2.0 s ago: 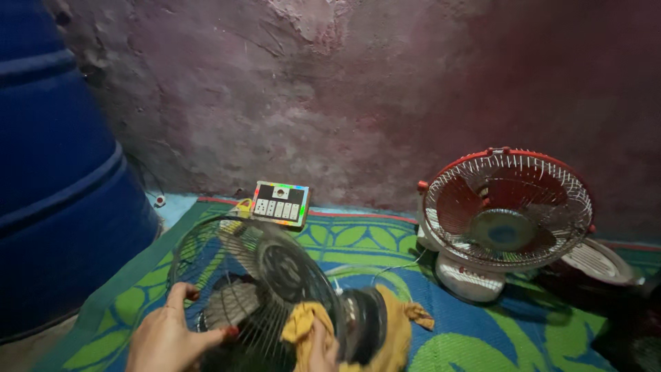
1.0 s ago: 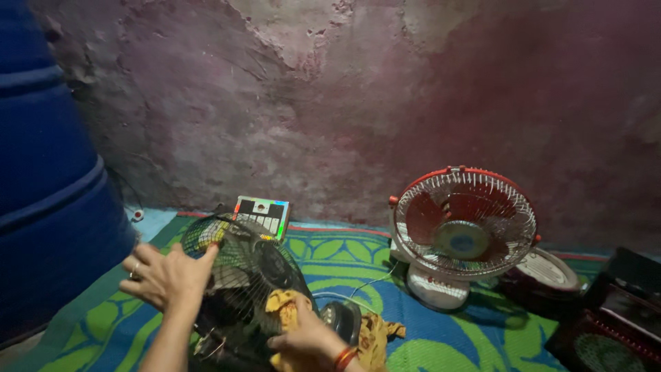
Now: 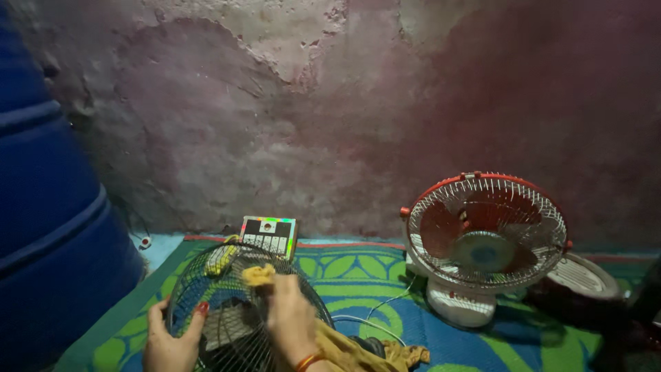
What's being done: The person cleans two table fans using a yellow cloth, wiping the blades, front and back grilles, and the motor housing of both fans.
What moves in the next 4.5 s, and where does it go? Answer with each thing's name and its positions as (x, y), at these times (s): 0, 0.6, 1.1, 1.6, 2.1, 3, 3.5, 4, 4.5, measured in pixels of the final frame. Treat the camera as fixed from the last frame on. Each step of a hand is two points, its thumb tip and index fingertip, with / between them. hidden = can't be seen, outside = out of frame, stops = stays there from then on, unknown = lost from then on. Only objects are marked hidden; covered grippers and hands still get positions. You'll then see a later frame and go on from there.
black table fan: (246, 315) (247, 313) (250, 326) (251, 323) (260, 324) (261, 315) (266, 315) (270, 316) (271, 303)
yellow cloth with red print: (336, 346) (350, 349) (349, 361) (347, 351) (363, 370) (351, 354) (337, 343) (337, 320) (318, 294)
left hand: (204, 305)/(172, 303) (207, 306)/(170, 296) (215, 309)/(178, 296) (221, 290)/(188, 280) (223, 292)/(190, 281) (229, 289)/(196, 272) (224, 281)/(211, 259) (252, 271)/(211, 249) (272, 247)/(242, 222)
right hand: (274, 299)/(275, 280) (302, 289)/(309, 282) (298, 286)/(306, 282) (283, 277)/(288, 268) (310, 326)/(318, 321) (328, 314)/(337, 282) (314, 277)/(320, 268) (326, 231)/(333, 227) (294, 184)/(301, 166)

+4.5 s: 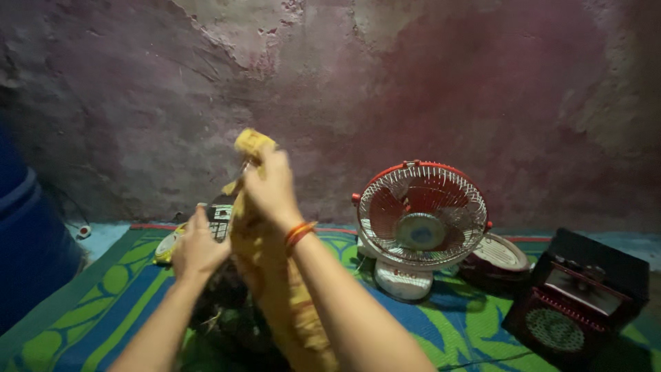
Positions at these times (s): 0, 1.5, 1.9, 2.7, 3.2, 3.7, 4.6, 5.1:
black table fan: (229, 284) (212, 288) (220, 288) (183, 332) (198, 328) (211, 315) (221, 305) (237, 305)
yellow cloth with red print: (274, 269) (260, 274) (289, 280) (290, 331) (301, 337) (322, 345) (309, 357) outside
left hand: (229, 231)/(198, 208) (190, 251)/(175, 237) (207, 226)/(190, 222) (152, 262)/(122, 270) (148, 267)/(118, 274) (182, 254)/(138, 256) (190, 251)/(144, 243) (218, 241)/(178, 235)
right hand: (250, 167)/(256, 151) (220, 214)/(218, 202) (234, 224)/(230, 205) (197, 275)/(198, 252) (229, 283)/(230, 262) (293, 291)/(292, 278) (305, 297)/(305, 293) (296, 350)/(300, 341)

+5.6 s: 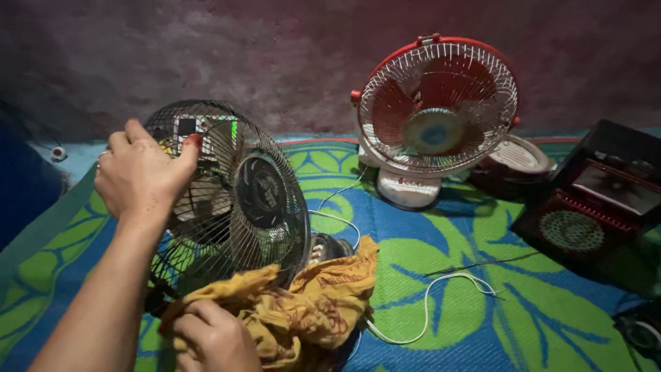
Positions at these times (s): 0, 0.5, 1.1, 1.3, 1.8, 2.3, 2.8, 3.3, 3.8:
black table fan: (227, 215) (204, 228) (208, 233) (210, 232) (227, 216) (240, 210) (234, 198) (216, 192) (202, 204)
yellow cloth with red print: (289, 310) (314, 302) (325, 302) (326, 298) (386, 234) (337, 291) (316, 283) (329, 286) (325, 226)
left hand: (195, 142)/(132, 132) (148, 160)/(91, 155) (148, 163)/(84, 163) (157, 163)/(92, 154) (194, 141)/(135, 131) (230, 144)/(173, 103) (250, 157)/(227, 90) (207, 128)/(172, 78) (201, 130)/(158, 86)
right hand: (193, 350)/(188, 325) (262, 336)/(257, 319) (257, 340)/(259, 311) (276, 308)/(271, 298) (441, 169)/(458, 154) (337, 248)/(342, 238) (285, 277)/(286, 267) (378, 301)/(374, 300) (326, 238)/(319, 209)

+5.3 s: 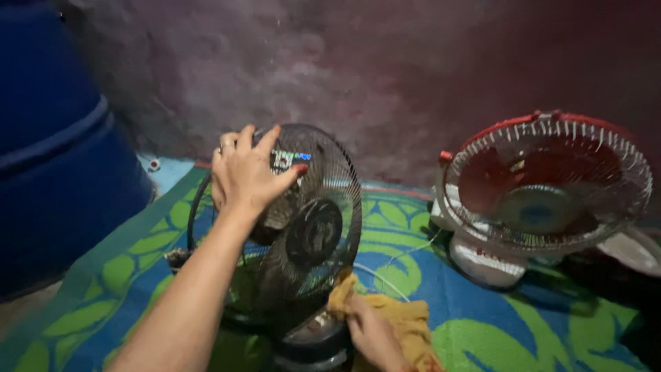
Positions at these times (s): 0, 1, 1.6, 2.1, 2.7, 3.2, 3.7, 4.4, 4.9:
black table fan: (281, 243) (290, 238) (296, 239) (301, 248) (304, 235) (298, 235) (294, 240) (283, 222) (284, 223)
yellow cloth with red print: (393, 325) (384, 319) (386, 331) (402, 361) (403, 359) (404, 354) (402, 351) stops
left hand: (302, 169)/(277, 128) (311, 171)/(288, 129) (322, 173)/(300, 132) (330, 179)/(309, 139) (326, 165)/(308, 132) (320, 164)/(297, 122) (318, 200)/(324, 159) (309, 308)/(321, 280) (318, 356)/(309, 308)
right hand: (353, 317)/(352, 297) (336, 310)/(340, 304) (316, 315)/(325, 308) (335, 298)/(338, 299) (333, 295)/(341, 293) (340, 289)/(340, 291) (328, 310)/(332, 302) (328, 300)/(325, 292) (329, 315)/(329, 299)

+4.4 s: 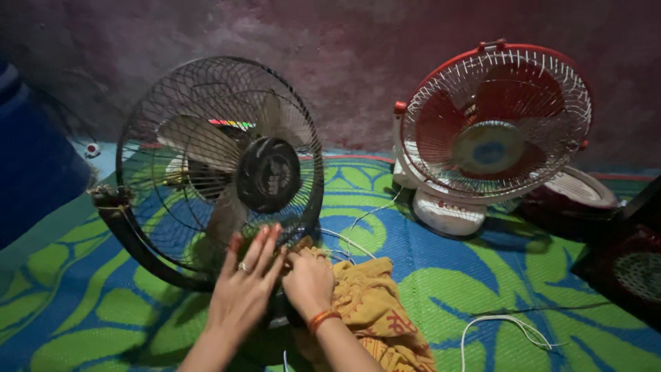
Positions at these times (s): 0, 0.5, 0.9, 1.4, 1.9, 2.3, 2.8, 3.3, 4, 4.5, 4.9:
black table fan: (227, 186) (231, 189) (226, 191) (214, 187) (223, 180) (209, 186) (229, 188) (249, 192) (244, 189) (257, 191) (258, 189)
yellow cloth with red print: (367, 310) (366, 309) (369, 312) (358, 307) (354, 303) (346, 299) (340, 302) (354, 309) (342, 310) (355, 306) (352, 305)
left hand: (267, 277)/(278, 246) (281, 326)/(267, 277) (291, 323)/(265, 274) (271, 320)/(259, 268) (269, 302)/(266, 265) (255, 298)/(254, 262) (261, 312)/(265, 284) (270, 326)/(271, 292) (184, 234)/(163, 238) (195, 261)/(181, 252) (199, 271)/(175, 260)
right hand: (290, 268)/(287, 261) (292, 282)/(290, 266) (303, 246)/(305, 250) (291, 269)/(304, 252) (276, 278)/(288, 257) (276, 259)/(269, 246) (295, 284)/(284, 275) (278, 316)/(285, 284) (276, 305)/(292, 275) (296, 273)/(300, 270) (263, 290)/(259, 281)

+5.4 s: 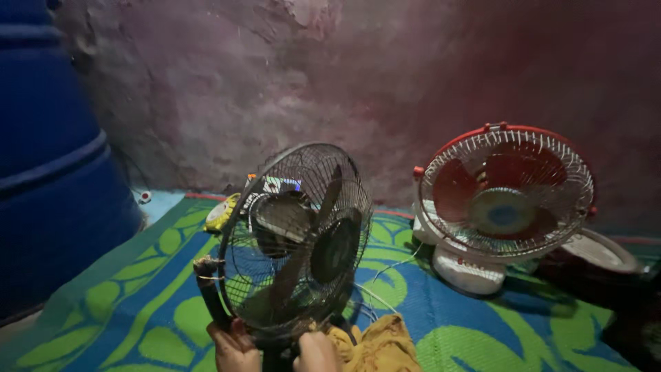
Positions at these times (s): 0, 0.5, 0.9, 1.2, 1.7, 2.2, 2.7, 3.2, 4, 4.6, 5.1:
black table fan: (294, 253) (292, 237) (288, 227) (292, 227) (282, 229) (275, 228) (263, 228) (270, 231) (270, 234) (277, 233) (283, 232)
yellow cloth with red print: (377, 349) (361, 354) (364, 350) (371, 364) outside (393, 368) (388, 357) (375, 353) (379, 353) (381, 355) (373, 353)
left hand: (239, 312)/(220, 311) (244, 286)/(229, 289) (245, 268)/(231, 277) (255, 264)/(237, 268) (258, 258)/(236, 260) (260, 260)/(234, 261) (256, 262)/(231, 265) (261, 262)/(236, 263) (260, 271)/(237, 274) (258, 279)/(235, 282) (262, 271)/(241, 274)
right hand: (303, 352)/(298, 335) (275, 347)/(263, 314) (286, 328)/(274, 302) (287, 326)/(274, 292) (349, 332)/(337, 311) (333, 318)/(330, 317) (328, 287)/(330, 275) (289, 347)/(289, 334) (302, 313)/(305, 306) (339, 293)/(341, 291) (349, 284)/(357, 280)

